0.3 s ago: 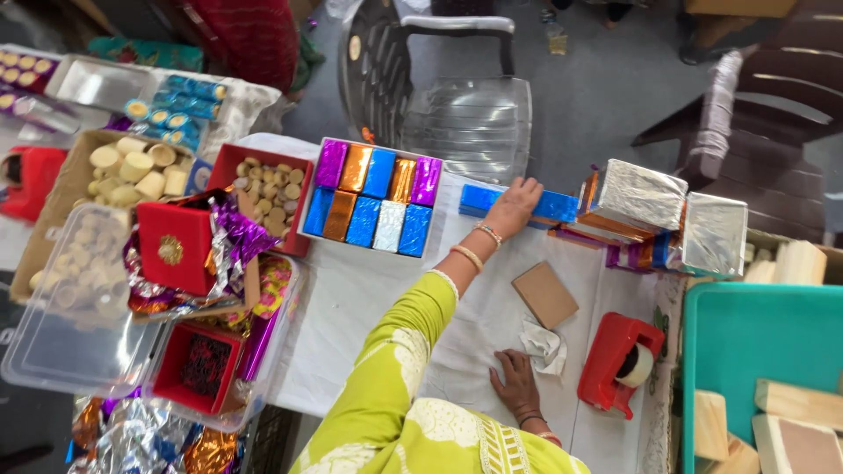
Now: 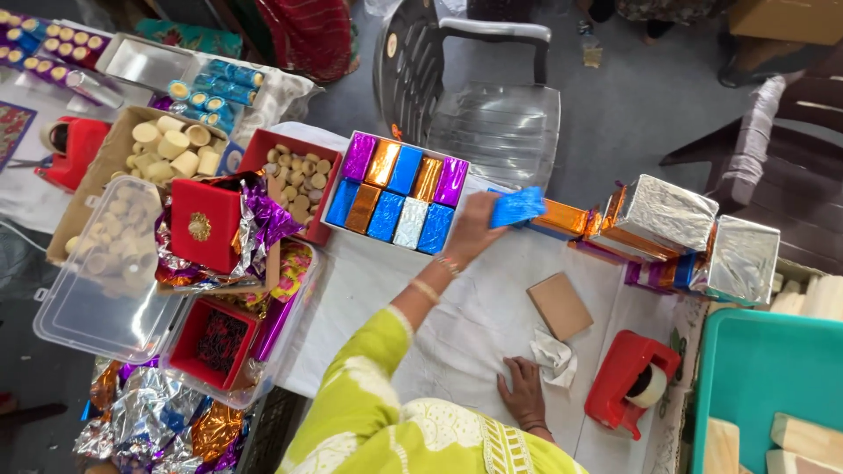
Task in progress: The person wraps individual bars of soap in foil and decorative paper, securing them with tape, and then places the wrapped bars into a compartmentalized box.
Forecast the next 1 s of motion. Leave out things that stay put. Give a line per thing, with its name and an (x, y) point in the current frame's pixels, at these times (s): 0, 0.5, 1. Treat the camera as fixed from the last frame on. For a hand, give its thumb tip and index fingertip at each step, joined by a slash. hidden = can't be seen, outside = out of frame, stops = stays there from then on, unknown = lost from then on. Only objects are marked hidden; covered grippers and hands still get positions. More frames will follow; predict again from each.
blue foil-wrapped soap bar: (518, 207) (336, 199) (338, 197)
left hand: (503, 226)/(498, 195) (345, 216)/(318, 199) (340, 217)/(331, 214)

